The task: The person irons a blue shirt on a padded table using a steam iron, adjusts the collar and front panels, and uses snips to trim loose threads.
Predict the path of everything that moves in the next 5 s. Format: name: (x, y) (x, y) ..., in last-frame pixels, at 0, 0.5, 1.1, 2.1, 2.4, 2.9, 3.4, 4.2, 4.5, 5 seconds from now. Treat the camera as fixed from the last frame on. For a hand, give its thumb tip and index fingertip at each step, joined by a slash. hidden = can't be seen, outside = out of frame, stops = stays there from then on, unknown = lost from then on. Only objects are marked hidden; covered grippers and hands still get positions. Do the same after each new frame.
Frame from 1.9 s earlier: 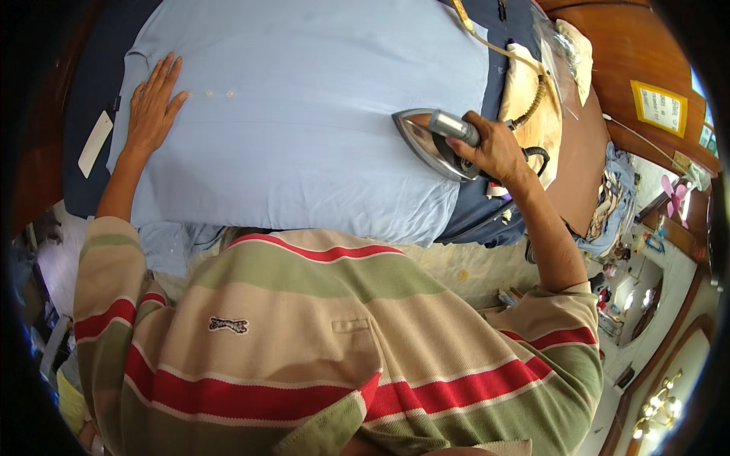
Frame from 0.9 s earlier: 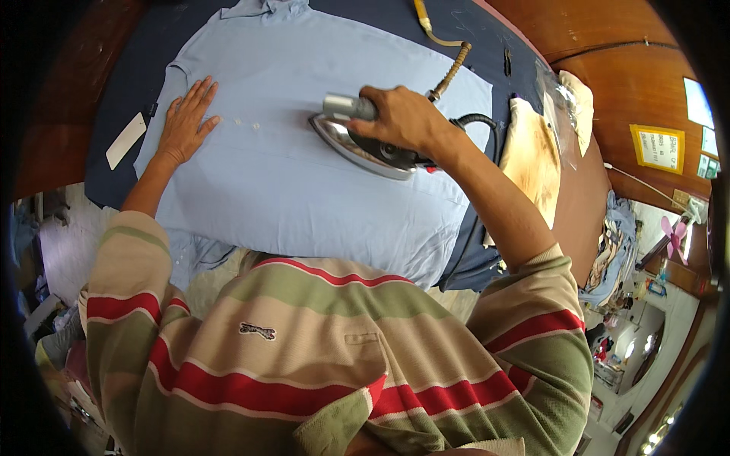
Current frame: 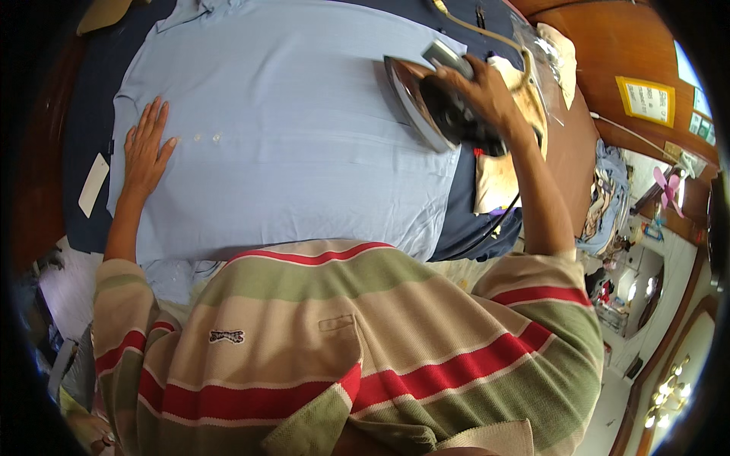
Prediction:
steam iron with grey handle: (439, 100) (462, 213) (451, 189) (447, 174) (458, 159) (419, 151) (393, 153) (346, 136) (363, 127) (284, 156)
left hand: (170, 136)/(165, 103) (375, 134)/(392, 113) (413, 132)/(410, 124) unknown
right hand: (438, 72)/(453, 67) (484, 184)/(492, 190) (462, 167)/(473, 166) (455, 162)/(467, 152) (466, 132)/(474, 130) (417, 141)/(429, 124) (387, 146)/(398, 128) (329, 127)/(347, 107) (345, 103)/(366, 94) (248, 162)/(268, 130)

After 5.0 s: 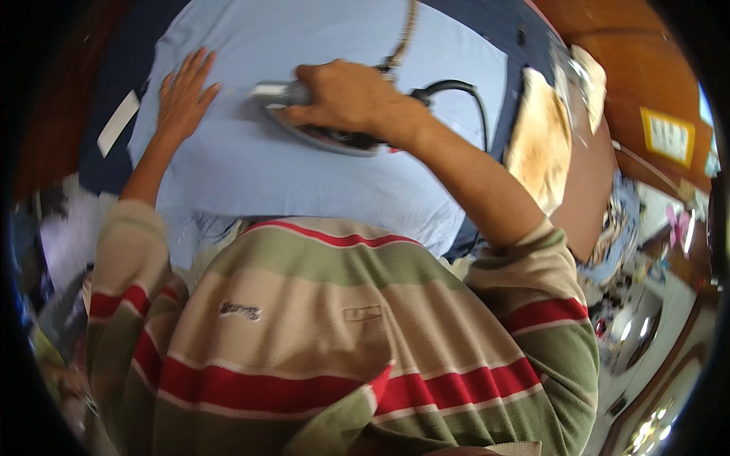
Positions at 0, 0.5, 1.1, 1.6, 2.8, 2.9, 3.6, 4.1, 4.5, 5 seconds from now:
steam iron with grey handle: (322, 119) (455, 151) (422, 141) (424, 110) (542, 144) (532, 129) (236, 26) (214, 48) (235, 44) (232, 52)
light blue buttoned shirt: (314, 114) (314, 114) (314, 114) (314, 114) (329, 105) (323, 106) (329, 92) (337, 98) (334, 94) (314, 102)
left hand: (212, 86)/(210, 54) (207, 88)/(204, 57) (205, 87)/(201, 57) (212, 85)/(209, 55) (157, 123)/(150, 115) (156, 126)/(151, 121) (330, 115)/(336, 111) (342, 122)/(343, 121) (343, 125)/(342, 120) (175, 88)/(172, 87)
right hand: (285, 117)/(309, 92) (459, 122)/(475, 127) (422, 122)/(437, 109) (418, 84)/(434, 76) (554, 128)/(563, 119) (546, 114)/(558, 98) (216, 12)/outside (211, 34)/(190, 30) (237, 29)/(213, 21) (205, 51)/(216, 21)

